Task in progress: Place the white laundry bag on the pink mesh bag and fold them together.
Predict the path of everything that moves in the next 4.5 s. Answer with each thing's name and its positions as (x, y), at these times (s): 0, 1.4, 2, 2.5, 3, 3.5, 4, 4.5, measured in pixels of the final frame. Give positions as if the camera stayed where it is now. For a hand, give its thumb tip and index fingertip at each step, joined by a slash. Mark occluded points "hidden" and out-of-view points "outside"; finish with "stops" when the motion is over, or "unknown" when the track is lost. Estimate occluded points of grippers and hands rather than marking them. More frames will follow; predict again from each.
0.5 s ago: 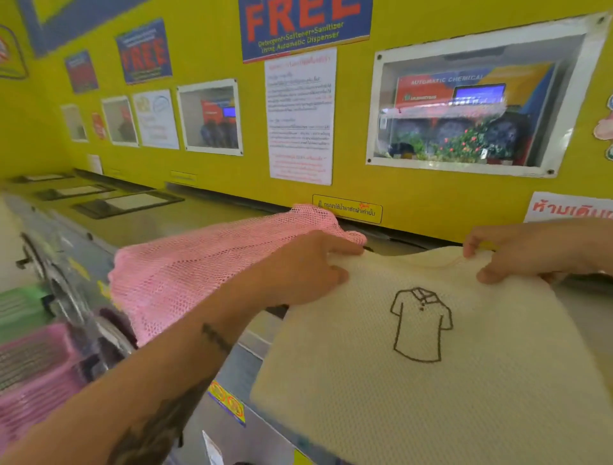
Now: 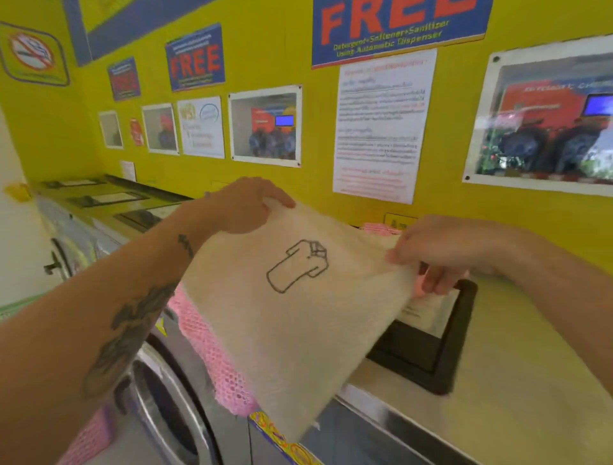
white laundry bag with shirt print: (295, 297) (288, 293) (295, 284) (310, 280) (394, 302) (489, 291) hidden hidden
pink mesh bag: (216, 350) (216, 350) (225, 341) (297, 341) (404, 376) (519, 370) (405, 258) (383, 277)
left hand: (261, 208)/(294, 206) (219, 265)/(244, 266) (214, 341)/(233, 277) (253, 340)/(268, 312) (347, 367)/(332, 363) (372, 359)/(437, 272) (354, 195)/(364, 155) (355, 225)/(359, 209)
right hand: (386, 261)/(401, 267) (262, 339)/(260, 290) (259, 352)/(235, 297) unknown

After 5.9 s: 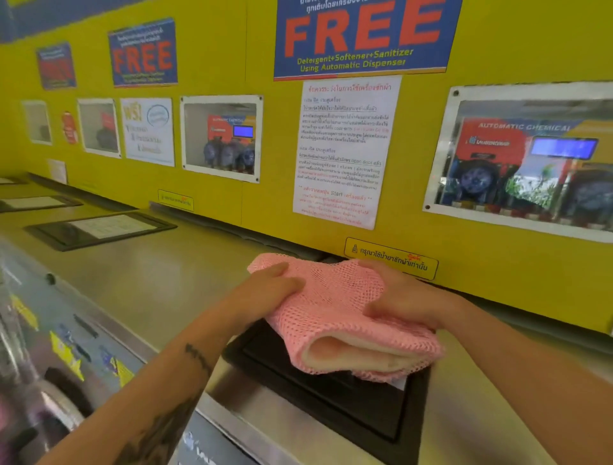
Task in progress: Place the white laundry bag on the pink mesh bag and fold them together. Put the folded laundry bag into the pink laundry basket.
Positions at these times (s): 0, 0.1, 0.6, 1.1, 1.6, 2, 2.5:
white laundry bag with shirt print: (350, 357) (345, 381) outside outside hidden hidden outside
pink mesh bag: (340, 312) (341, 321) (340, 384) outside outside outside outside
left hand: (310, 285)/(296, 261) (310, 291)/(297, 257) (256, 345)/(269, 278) outside outside outside outside
right hand: (362, 312)/(355, 259) (364, 308)/(354, 254) (372, 366)/(351, 290) outside/(57, 392) outside outside outside

